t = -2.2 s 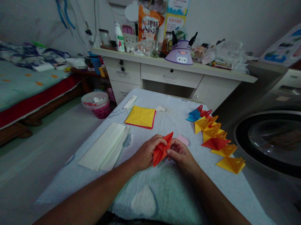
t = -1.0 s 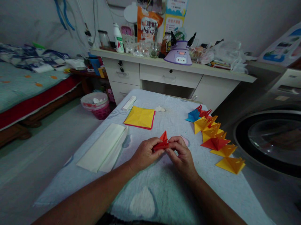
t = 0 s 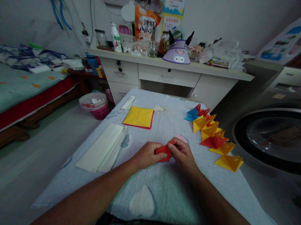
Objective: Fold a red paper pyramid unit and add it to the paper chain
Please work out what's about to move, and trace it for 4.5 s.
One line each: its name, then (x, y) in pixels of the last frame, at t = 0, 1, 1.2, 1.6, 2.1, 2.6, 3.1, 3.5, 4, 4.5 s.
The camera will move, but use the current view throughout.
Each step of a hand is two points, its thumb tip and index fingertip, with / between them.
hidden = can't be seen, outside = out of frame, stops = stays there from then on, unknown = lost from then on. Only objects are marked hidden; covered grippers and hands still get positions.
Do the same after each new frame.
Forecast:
red folded origami paper: (164, 152) (160, 146) (161, 149) (159, 150) (159, 150) (160, 148) stops
left hand: (166, 156)/(160, 158) (159, 138)/(155, 132) (160, 140)/(159, 138) (157, 146)/(163, 139) (158, 144)/(163, 140) (158, 147)/(164, 138) (160, 144)/(160, 132) (157, 144)/(160, 138) (160, 150)/(161, 149) (161, 152)/(160, 152)
right hand: (168, 144)/(168, 150) (168, 146)/(167, 139) (167, 147)/(163, 141) (166, 147)/(164, 145) (165, 148)/(163, 145) (167, 143)/(165, 145) (166, 144)/(168, 144) (167, 146)/(164, 145) (167, 150)/(161, 148) (168, 147)/(166, 147)

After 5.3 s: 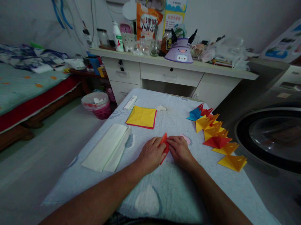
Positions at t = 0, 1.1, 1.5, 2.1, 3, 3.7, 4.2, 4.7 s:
right hand: (169, 146)/(164, 141) (168, 147)/(163, 140) (173, 141)/(167, 138) (172, 143)/(165, 138) (168, 143)/(163, 135) stops

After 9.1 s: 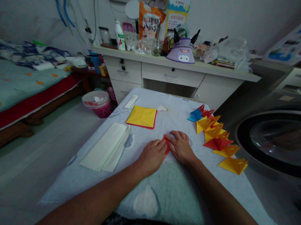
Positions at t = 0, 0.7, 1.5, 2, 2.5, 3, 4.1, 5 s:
red folded origami paper: (166, 146) (165, 148) (165, 149) (164, 148) (164, 149) (160, 146) (163, 142) (162, 146)
left hand: (165, 153)/(168, 148) (159, 144)/(164, 135) (161, 148)/(165, 147) (161, 148)/(166, 146) (164, 148)/(165, 148) (164, 144)/(163, 146) (160, 143)/(163, 138) (162, 141)/(161, 135)
right hand: (169, 143)/(165, 135) (177, 139)/(174, 137) (169, 148)/(171, 149) (169, 149)/(170, 149) (169, 149)/(169, 142) (167, 152)/(163, 142) (169, 145)/(167, 141) (168, 146)/(169, 144)

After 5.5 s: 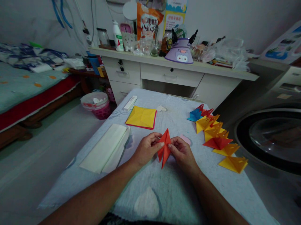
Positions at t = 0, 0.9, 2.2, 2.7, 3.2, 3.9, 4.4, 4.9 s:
red folded origami paper: (165, 148) (161, 145) (165, 147) (170, 145) (171, 141) (169, 146) (166, 147) (162, 143)
left hand: (165, 143)/(164, 138) (163, 139)/(156, 130) (156, 145)/(164, 136) (162, 146)/(167, 137) (165, 144)/(166, 145) (165, 146)/(168, 144) (168, 150)/(166, 136) (162, 148)/(165, 141)
right hand: (168, 144)/(169, 145) (170, 145)/(168, 142) (172, 147)/(170, 143) (170, 145)/(170, 142) (172, 144)/(169, 145) (171, 144)/(169, 146) (169, 146)/(166, 149) (159, 159)/(163, 140)

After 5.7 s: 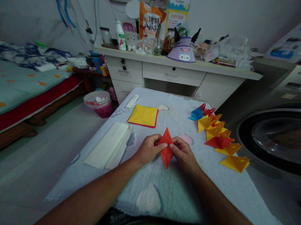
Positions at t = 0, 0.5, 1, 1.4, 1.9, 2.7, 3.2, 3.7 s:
red folded origami paper: (166, 148) (167, 152) (170, 146) (166, 141) (168, 146) (169, 153) (168, 156) (170, 157)
left hand: (169, 145)/(166, 146) (168, 148)/(164, 150) (170, 149)/(166, 150) (163, 140)/(160, 138) (167, 145)/(165, 140) (171, 151)/(167, 154) (171, 154)/(166, 157) (172, 156)/(167, 159)
right hand: (170, 145)/(170, 147) (168, 146)/(167, 146) (177, 139)/(178, 142) (175, 144)/(177, 145) (170, 144)/(168, 147) (172, 143)/(172, 146) (174, 140)/(175, 142) (178, 137)/(175, 149)

